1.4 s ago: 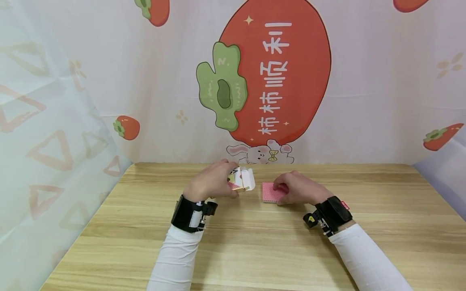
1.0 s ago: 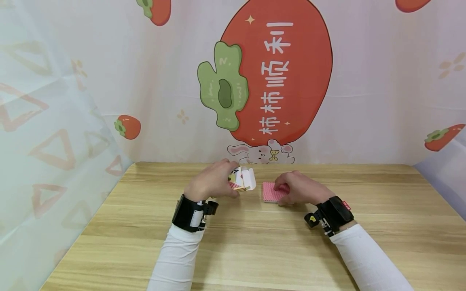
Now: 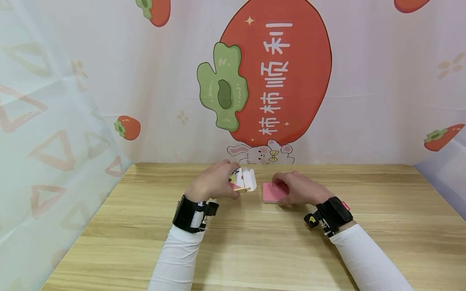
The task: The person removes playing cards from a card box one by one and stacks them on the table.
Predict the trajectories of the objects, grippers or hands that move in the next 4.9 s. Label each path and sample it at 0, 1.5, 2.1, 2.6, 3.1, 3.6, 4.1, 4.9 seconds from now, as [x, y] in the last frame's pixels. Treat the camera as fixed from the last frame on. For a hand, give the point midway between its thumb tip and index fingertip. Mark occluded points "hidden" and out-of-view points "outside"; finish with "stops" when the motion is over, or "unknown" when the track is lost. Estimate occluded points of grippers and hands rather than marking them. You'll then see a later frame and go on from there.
white playing card box: [240, 180] [246, 183] [248, 185] [249, 186] [251, 186] [251, 187] [251, 187] [246, 184]
left hand: [236, 184] [242, 186] [245, 187] [246, 189] [247, 190] [248, 191] [249, 193] [243, 189]
right hand: [272, 196] [256, 181] [254, 186] [254, 188] [255, 190] [256, 190] [256, 188] [259, 181]

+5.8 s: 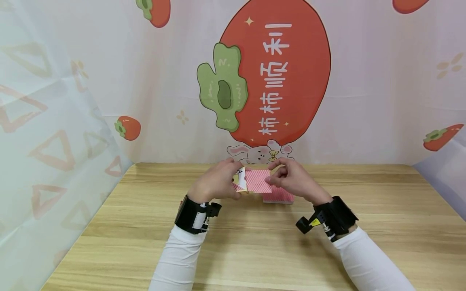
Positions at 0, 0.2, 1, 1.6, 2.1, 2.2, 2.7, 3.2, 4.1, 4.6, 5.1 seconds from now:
pink-backed playing card: [258, 181] [259, 181] [264, 186] [264, 187] [264, 186] [264, 186] [267, 186] [272, 181] [276, 182] [278, 182] [278, 187]
right hand: [265, 176] [265, 175] [255, 191] [255, 192] [256, 194] [256, 194] [261, 194] [269, 187] [272, 189] [274, 189] [275, 194]

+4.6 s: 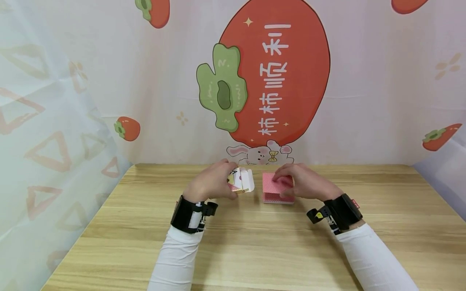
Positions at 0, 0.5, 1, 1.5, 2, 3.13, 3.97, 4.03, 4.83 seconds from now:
pink-backed playing card: [277, 183] [278, 188] [277, 189] [276, 190] stops
right hand: [274, 190] [275, 194] stops

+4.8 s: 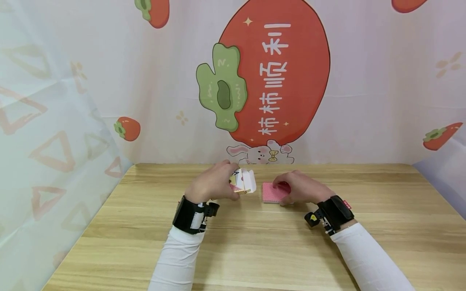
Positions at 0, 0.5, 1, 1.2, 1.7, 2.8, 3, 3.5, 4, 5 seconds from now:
white playing card box: [240, 181] [240, 181] [242, 182] [242, 182] [245, 184] [249, 186] [249, 186] [247, 184] [243, 182] [238, 179]
left hand: [236, 185] [236, 185] [237, 187] [238, 187] [241, 188] [246, 191] [246, 191] [245, 190] [242, 187] [237, 184]
right hand: [273, 197] [272, 195] [265, 177] [260, 179] [253, 185] [253, 189] [254, 190] [253, 190] [256, 187] [263, 182]

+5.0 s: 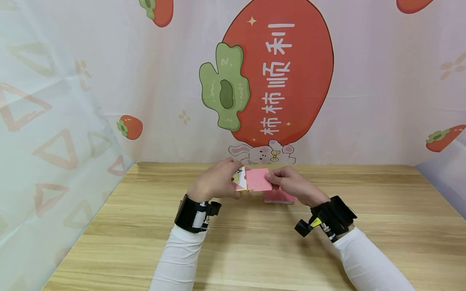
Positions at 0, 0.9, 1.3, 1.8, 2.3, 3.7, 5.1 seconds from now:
pink-backed playing card: [258, 179] [261, 183] [264, 184] [264, 185] [264, 185] [267, 183] [280, 178]
right hand: [265, 182] [259, 179] [256, 188] [256, 188] [257, 188] [261, 192] [276, 185]

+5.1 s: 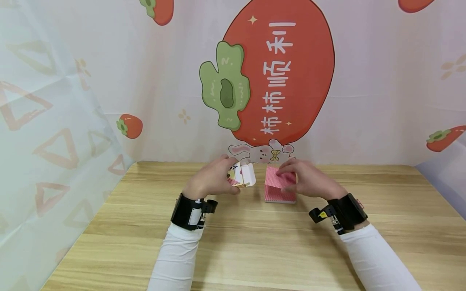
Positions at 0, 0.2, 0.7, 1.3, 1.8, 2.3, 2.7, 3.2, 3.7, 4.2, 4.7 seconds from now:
pink-backed playing card: [280, 178] [280, 181] [280, 186] [279, 189] stops
right hand: [276, 185] [276, 188] [276, 193] [276, 195] [276, 198] stops

